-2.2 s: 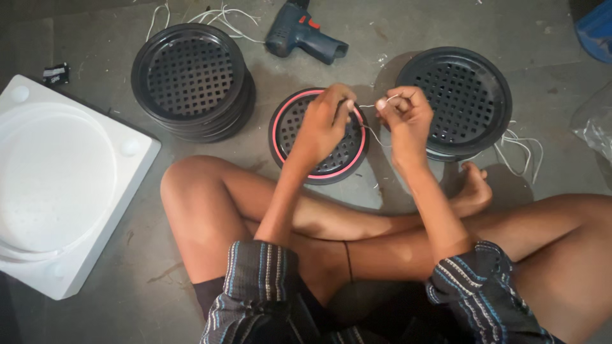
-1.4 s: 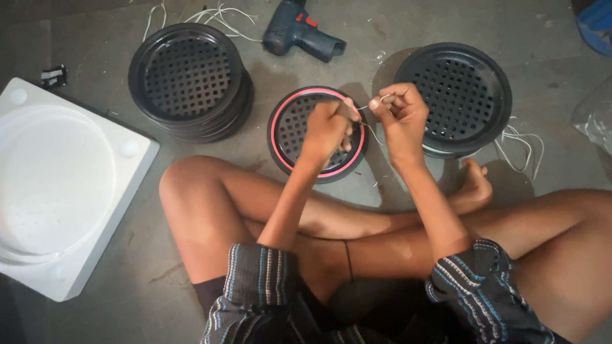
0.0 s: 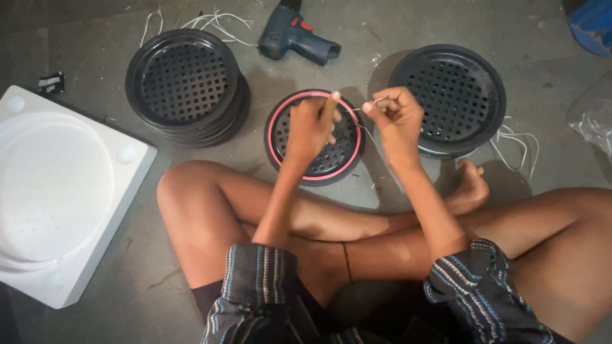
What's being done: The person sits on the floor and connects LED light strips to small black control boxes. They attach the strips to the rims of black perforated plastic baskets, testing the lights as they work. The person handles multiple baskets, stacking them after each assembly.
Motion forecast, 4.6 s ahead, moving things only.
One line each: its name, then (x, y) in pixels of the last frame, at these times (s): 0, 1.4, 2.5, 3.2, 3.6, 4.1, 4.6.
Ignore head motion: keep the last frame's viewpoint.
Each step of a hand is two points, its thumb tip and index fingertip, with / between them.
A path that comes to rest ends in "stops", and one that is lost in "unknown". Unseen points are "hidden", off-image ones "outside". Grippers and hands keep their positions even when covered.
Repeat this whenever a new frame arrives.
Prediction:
left hand: (339, 97)/(336, 120) (359, 127)/(355, 126) (342, 111)/(339, 107) (344, 117)/(345, 116) (340, 116)/(340, 116) (352, 116)/(350, 111) (341, 115)/(342, 122)
right hand: (365, 107)/(376, 98) (373, 100)/(375, 99) (354, 111)/(356, 109) (353, 128)/(354, 120) (366, 123)/(363, 119) (355, 117)/(362, 109) (359, 111)/(365, 107)

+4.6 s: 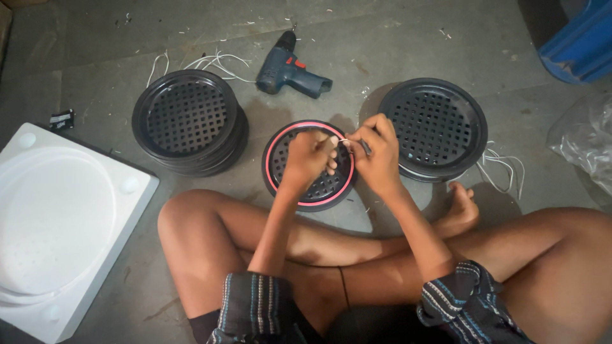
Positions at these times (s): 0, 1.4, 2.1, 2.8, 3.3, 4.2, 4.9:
left hand: (333, 143)/(334, 150) (252, 102)/(252, 105) (331, 167)/(319, 139) (339, 158)/(333, 137) (337, 157)/(334, 136) (330, 147)/(330, 133) (333, 150)/(331, 136)
right hand: (349, 141)/(354, 137) (353, 134)/(357, 133) (349, 139)/(351, 134) (347, 143)/(350, 138) (345, 144)/(348, 138) (341, 148)/(342, 142) (347, 153)/(342, 142)

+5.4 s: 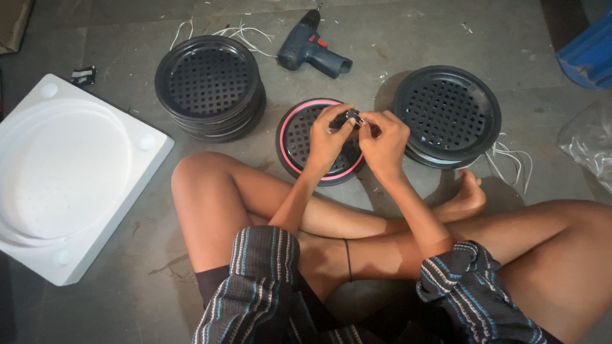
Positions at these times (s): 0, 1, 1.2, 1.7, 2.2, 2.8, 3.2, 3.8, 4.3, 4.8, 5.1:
small black control box: (343, 119) (345, 123) (346, 125) (352, 122) (331, 115) (337, 112) stops
left hand: (352, 121)/(351, 107) (354, 126)/(356, 110) (353, 126)/(355, 111) (352, 131)/(357, 111) (341, 120)/(332, 106) stops
right hand: (365, 123)/(362, 112) (366, 124)/(363, 116) (368, 123)/(365, 115) (370, 118)/(368, 112) (374, 116)/(370, 112) (366, 117)/(363, 109) (365, 116)/(363, 109) (360, 118)/(359, 113) (363, 120)/(370, 111) (361, 122)/(372, 111) (363, 123)/(375, 110)

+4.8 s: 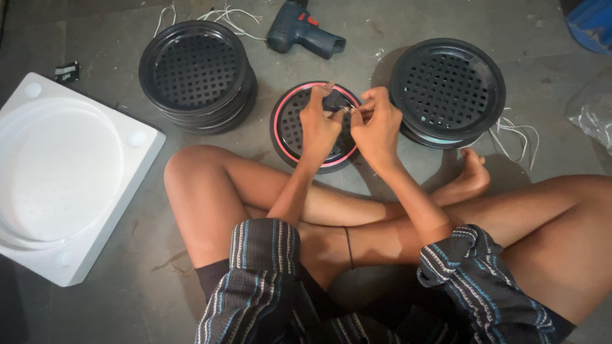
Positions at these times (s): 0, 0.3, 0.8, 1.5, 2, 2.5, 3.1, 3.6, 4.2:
right hand: (355, 108)/(366, 96) (357, 109)/(368, 95) (356, 109)/(360, 101) stops

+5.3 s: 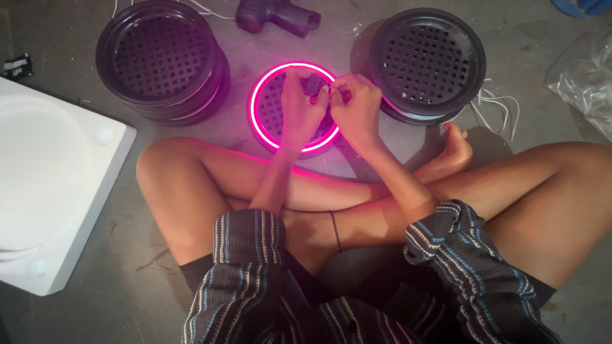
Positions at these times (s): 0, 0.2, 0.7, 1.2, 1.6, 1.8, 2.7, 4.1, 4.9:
black perforated basket with pink LED rim: (296, 110) (296, 110) (296, 110) (296, 110) (296, 110) (289, 112) (295, 104) (94, 13) outside
small black control box: (313, 86) (313, 86) (310, 85) (290, 76) (285, 84) (285, 84) (294, 78) (312, 94) (312, 90)
left hand: (325, 88)/(306, 74) (323, 86)/(306, 74) (319, 83)/(304, 74) (304, 82)/(289, 63) (255, 64)/(232, 67) (251, 86)/(224, 94) (266, 80)/(256, 94) (136, 62)/(136, 48) (116, 41)/(105, 33)
right hand: (334, 89)/(335, 86) (334, 90)/(334, 86) (339, 89)/(337, 86) (335, 105)/(337, 97) (332, 100)/(344, 82) (311, 101)/(326, 64) (292, 90)/(295, 56) (310, 103)/(306, 73) (310, 103)/(307, 72)

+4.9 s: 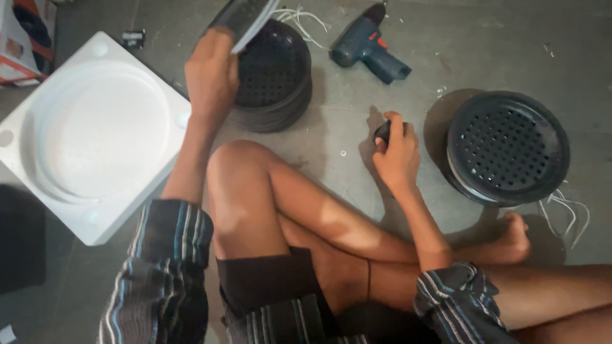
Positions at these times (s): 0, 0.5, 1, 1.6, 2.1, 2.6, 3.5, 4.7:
black perforated basket with pink LED rim: (241, 19) (248, 40) (253, 58) (254, 61) (254, 62) (253, 63) (245, 66) (245, 66)
small black control box: (384, 132) (385, 132) (384, 132) (383, 132) (381, 132) (382, 132) (383, 135) (363, 126)
left hand: (234, 52)/(228, 44) (215, 63)/(213, 66) (221, 76)/(212, 81) (217, 80)/(201, 86) (219, 86)/(213, 100) (218, 89)/(214, 101) (314, 95)/(299, 76) (372, 125)/(359, 121)
right hand: (379, 143)/(386, 115) (381, 142)/(388, 115) (379, 141)/(387, 114) (378, 142)/(386, 115) (377, 141)/(385, 115) (377, 143)/(386, 115) (388, 122)/(420, 95) (554, 165)/(574, 164)

